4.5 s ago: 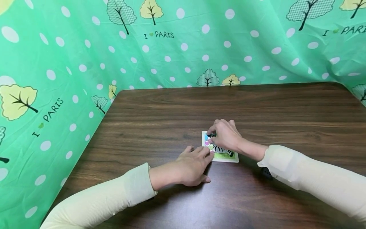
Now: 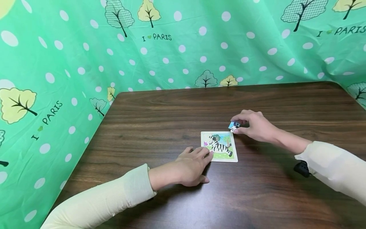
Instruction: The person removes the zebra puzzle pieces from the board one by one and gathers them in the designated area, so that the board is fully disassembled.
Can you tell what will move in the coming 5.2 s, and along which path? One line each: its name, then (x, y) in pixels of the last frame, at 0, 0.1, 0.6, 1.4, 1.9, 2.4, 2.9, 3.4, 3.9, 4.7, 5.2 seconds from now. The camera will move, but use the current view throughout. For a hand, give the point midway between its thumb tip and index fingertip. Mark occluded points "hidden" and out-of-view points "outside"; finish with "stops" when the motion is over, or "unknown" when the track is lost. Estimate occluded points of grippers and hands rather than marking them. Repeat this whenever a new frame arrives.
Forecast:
blue puzzle piece with zebra head: (234, 126) (236, 126) (248, 127) (256, 129) stops
blue puzzle piece with zebra mane: (217, 137) (217, 137) (217, 137) (217, 137) (217, 137) (217, 137) (217, 136) (217, 136) (219, 135) (225, 131) (250, 123)
right hand: (238, 128) (240, 128) (253, 127) (260, 128) (239, 126) (219, 138) (219, 139) (219, 140) (220, 141) (229, 134) (253, 126)

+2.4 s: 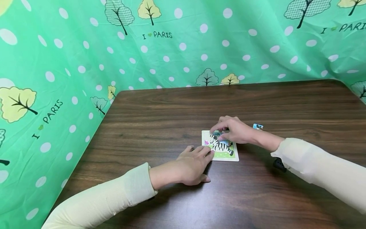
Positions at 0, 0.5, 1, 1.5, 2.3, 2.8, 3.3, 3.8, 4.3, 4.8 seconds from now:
blue puzzle piece with zebra mane: (217, 135) (218, 136) (218, 135) (220, 134) (226, 130) (251, 122) (276, 122) (284, 124) stops
right hand: (220, 137) (220, 138) (220, 139) (221, 140) (230, 133) (254, 125) (280, 123) (288, 125) (283, 122) (252, 122)

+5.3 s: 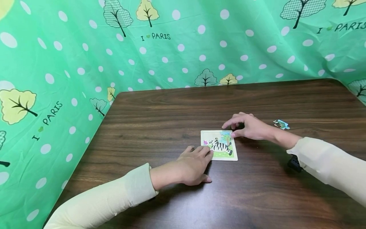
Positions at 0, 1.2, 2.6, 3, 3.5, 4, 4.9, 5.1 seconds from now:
blue-green puzzle piece with tree: (226, 137) (226, 135) (237, 133) (256, 125) (293, 119) (306, 121) stops
right hand: (232, 133) (229, 138) (241, 134) (260, 126) (297, 118) (310, 119) (273, 119) (260, 121)

